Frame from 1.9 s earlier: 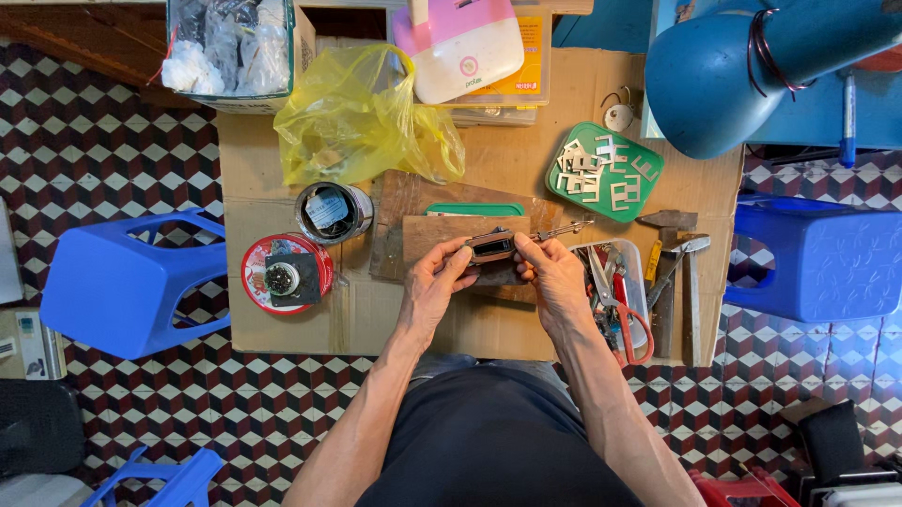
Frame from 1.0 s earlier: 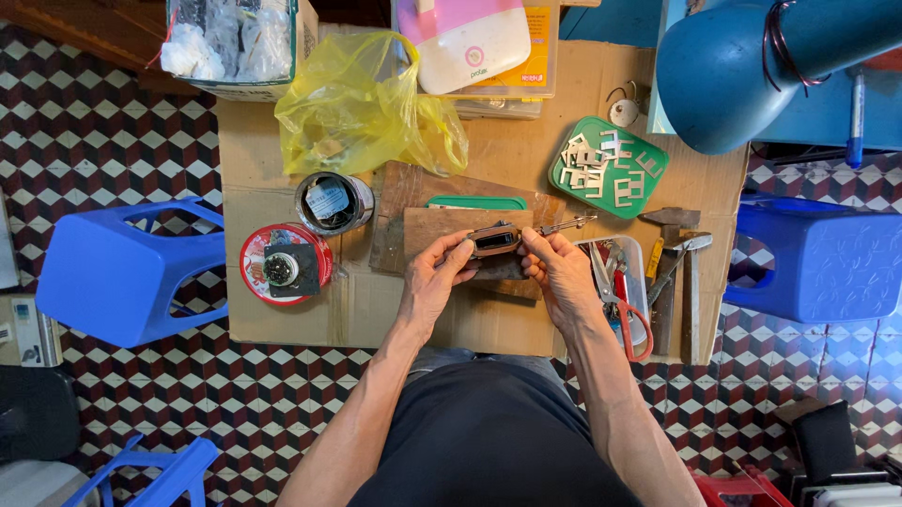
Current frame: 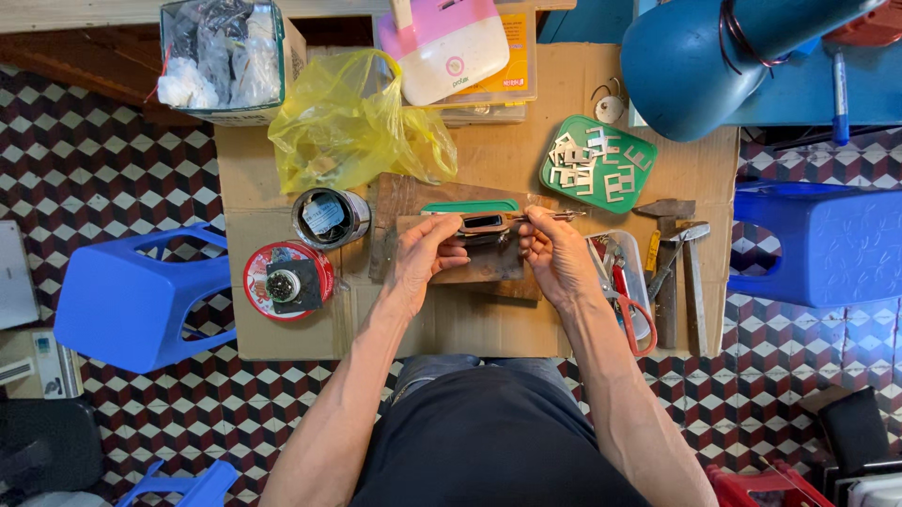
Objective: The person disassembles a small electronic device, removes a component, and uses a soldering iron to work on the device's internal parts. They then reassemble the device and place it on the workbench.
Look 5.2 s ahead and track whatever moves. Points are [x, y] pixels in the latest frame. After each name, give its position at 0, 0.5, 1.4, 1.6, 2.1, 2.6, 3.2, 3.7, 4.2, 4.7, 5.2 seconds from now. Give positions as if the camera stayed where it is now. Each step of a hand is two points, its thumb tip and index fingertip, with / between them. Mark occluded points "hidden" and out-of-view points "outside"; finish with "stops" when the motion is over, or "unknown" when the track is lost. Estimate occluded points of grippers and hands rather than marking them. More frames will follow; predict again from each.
left hand: [452, 221]/[462, 222] [455, 210]/[456, 217] [454, 211]/[453, 219] [454, 210]/[453, 219] [461, 234]/[469, 220] [459, 236]/[464, 230] [462, 236]/[468, 229] [463, 237]/[468, 231] [464, 235]/[469, 229] [463, 235]/[468, 228] [456, 225]/[461, 229]
right hand: [538, 211]/[530, 212] [537, 196]/[527, 208] [536, 198]/[528, 207] [535, 199]/[527, 207] [536, 226]/[529, 227] [522, 229]/[521, 237] [518, 227]/[521, 237] [518, 228]/[521, 237] [517, 228]/[519, 238] [515, 227]/[517, 236] [533, 219]/[529, 217]

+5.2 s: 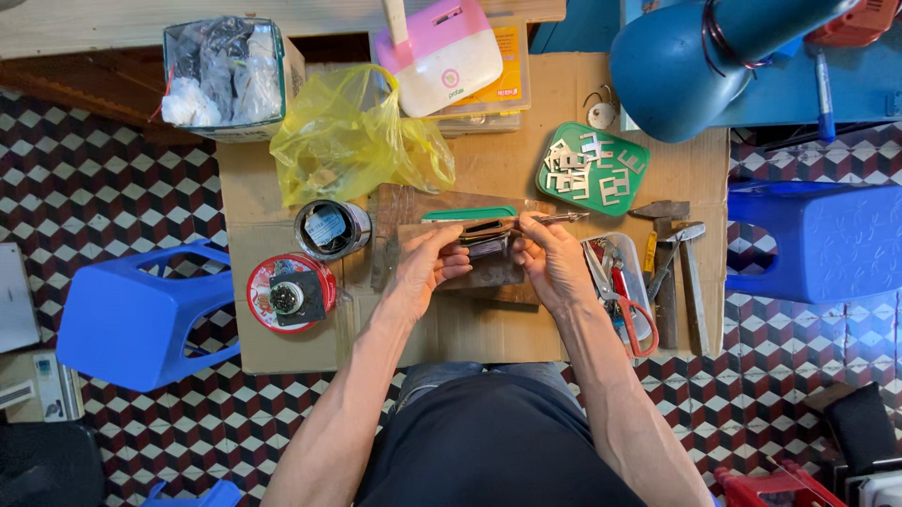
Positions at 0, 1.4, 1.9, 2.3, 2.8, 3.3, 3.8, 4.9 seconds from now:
brown metal loop frame with thin rod: [507, 225] [507, 239] [509, 238] [507, 240] [547, 226] [623, 179] [628, 172] [615, 160]
small black rectangular coil bobbin: [485, 244] [485, 241] [487, 241] [486, 243] [525, 224] [604, 167] hidden [594, 144]
left hand: [454, 229]/[459, 232] [458, 240]/[463, 237] [461, 241]/[468, 233] [460, 243]/[465, 235] [492, 222]/[500, 216] [599, 168]/[594, 141] [613, 154]/[599, 125] [591, 151]/[582, 126]
right hand: [530, 220]/[525, 219] [515, 233]/[514, 236] [516, 234]/[516, 238] [515, 235]/[513, 238] [563, 223]/[560, 231] [643, 187]/[625, 185] [644, 180]/[623, 175] [638, 165]/[617, 166]

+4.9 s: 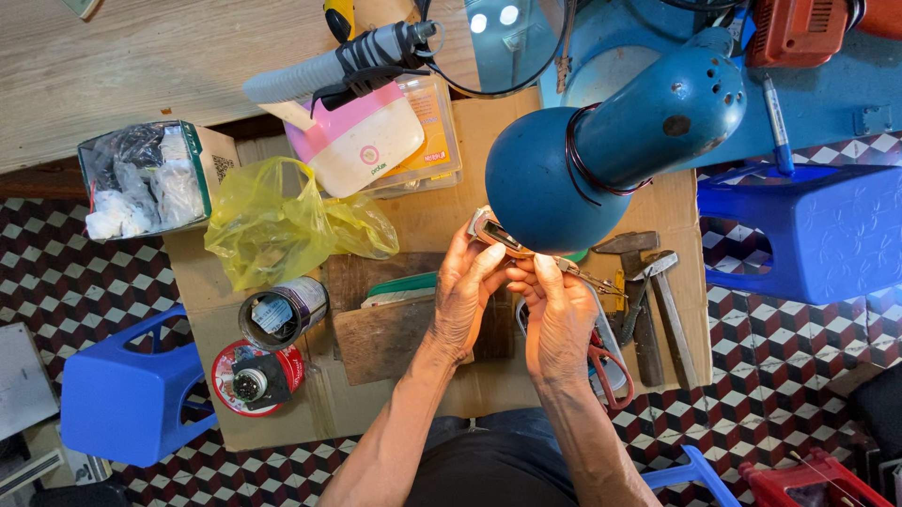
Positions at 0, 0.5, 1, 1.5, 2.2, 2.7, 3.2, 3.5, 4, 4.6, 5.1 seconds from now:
brown metal loop frame with thin rod: [526, 251] [525, 251] [526, 253] [526, 254] [527, 250] [526, 250] [517, 248] [487, 271] [441, 329] [436, 324] [442, 320]
small black rectangular coil bobbin: [502, 235] [504, 238] [506, 243] [506, 244] [507, 237] [504, 236] [494, 241] [462, 268] [421, 337] [416, 336] [423, 334]
left hand: [497, 248]/[492, 211] [498, 251]/[488, 208] [498, 255]/[490, 211] [497, 256]/[490, 213] [504, 251]/[488, 210] [500, 250]/[485, 211] [489, 253]/[476, 215] [456, 284]/[440, 249] [402, 346]/[397, 334] [428, 338]/[417, 322] [432, 334]/[427, 316]
right hand: [547, 258]/[530, 254] [549, 260]/[533, 253] [550, 261]/[534, 252] [550, 259]/[531, 252] [553, 255]/[531, 250] [550, 253]/[529, 251] [538, 255]/[522, 252] [507, 275]/[496, 275] [454, 325]/[453, 323] stops

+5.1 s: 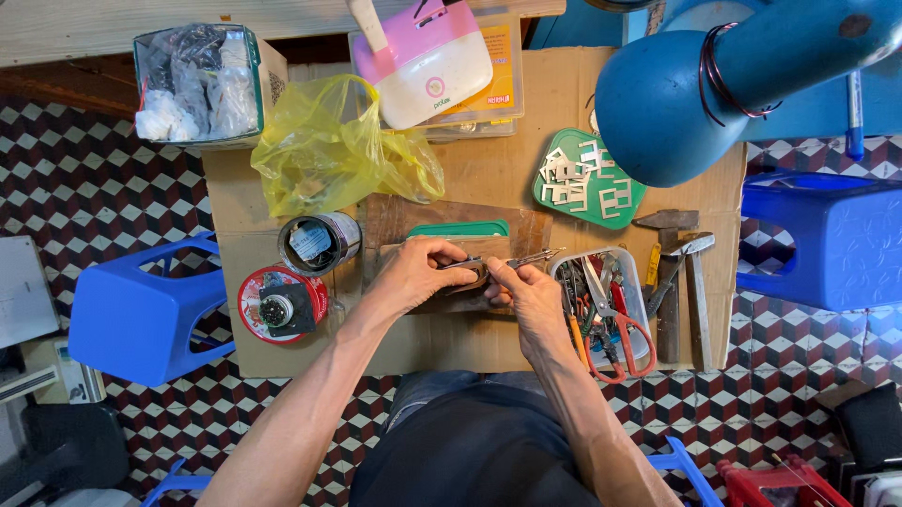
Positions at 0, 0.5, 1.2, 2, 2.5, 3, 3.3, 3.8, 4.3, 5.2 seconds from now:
left hand: [470, 278]/[465, 262] [471, 281]/[458, 260] [424, 290]/[427, 278] [451, 294]/[442, 261] [452, 296]/[445, 264] [459, 298]/[449, 260] [466, 290]/[457, 258] [463, 281]/[456, 264] [473, 274]/[459, 260] [472, 273]/[456, 258]

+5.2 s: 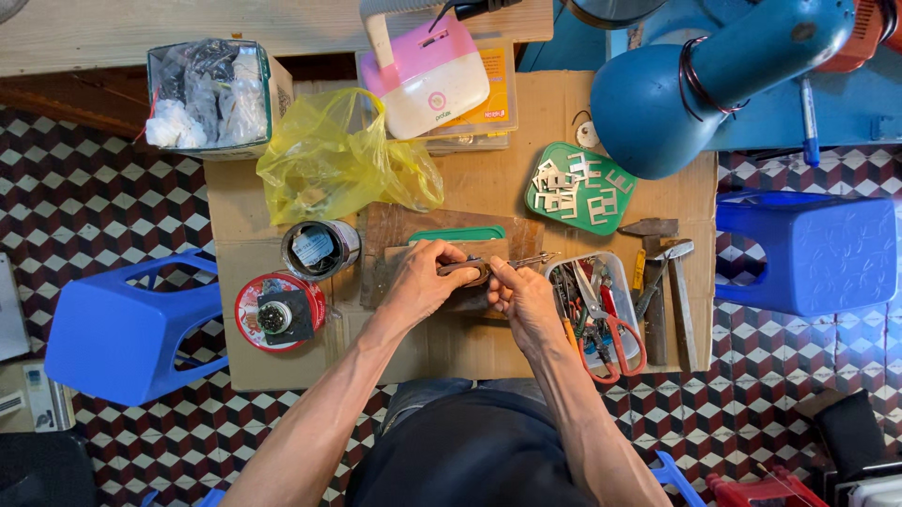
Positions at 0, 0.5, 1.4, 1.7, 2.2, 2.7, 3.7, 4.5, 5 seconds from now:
brown metal loop frame with thin rod: [485, 266] [483, 268] [482, 268] [482, 264] [531, 273] [569, 298] [641, 247] [653, 219] [652, 214]
small black rectangular coil bobbin: [467, 275] [465, 276] [466, 278] [463, 275] [459, 274] [497, 283] [438, 287] stops
left hand: [474, 275]/[458, 262] [474, 277]/[457, 264] [470, 277]/[456, 264] [471, 276]/[463, 259] [438, 262]/[452, 251] [497, 276]/[501, 273] [587, 219]/[586, 220] [602, 217]/[599, 209] [601, 214]/[600, 203]
right hand: [498, 260]/[504, 273] [500, 262]/[497, 270] [496, 262]/[492, 269] [496, 262]/[496, 274] [555, 271]/[551, 281] [595, 299]/[591, 299] [632, 237]/[625, 227] [647, 224]/[635, 211] [641, 221]/[643, 213]

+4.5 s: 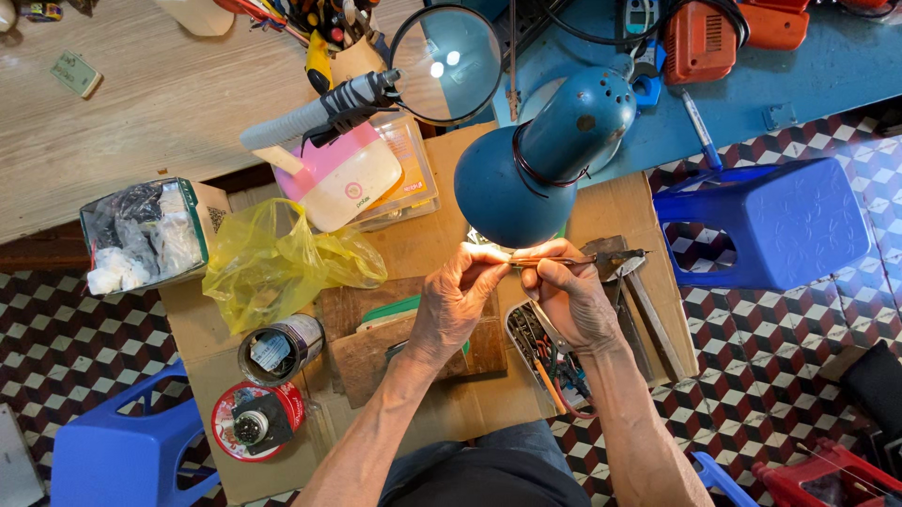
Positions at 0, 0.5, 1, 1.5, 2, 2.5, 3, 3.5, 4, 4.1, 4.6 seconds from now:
left hand: [504, 270]/[501, 263] [505, 266]/[502, 256] [506, 261]/[503, 250] [508, 250]/[502, 236] [505, 251]/[504, 254] [506, 254]/[505, 257] [501, 251]/[502, 256] [490, 253]/[498, 256] stops
right hand: [546, 266]/[536, 255] [545, 262]/[547, 253] [546, 258]/[549, 249] [550, 242]/[544, 237] [546, 241]/[539, 238] [542, 244]/[538, 243] [540, 243]/[535, 244] [534, 242]/[528, 246] [533, 245]/[525, 251] stops

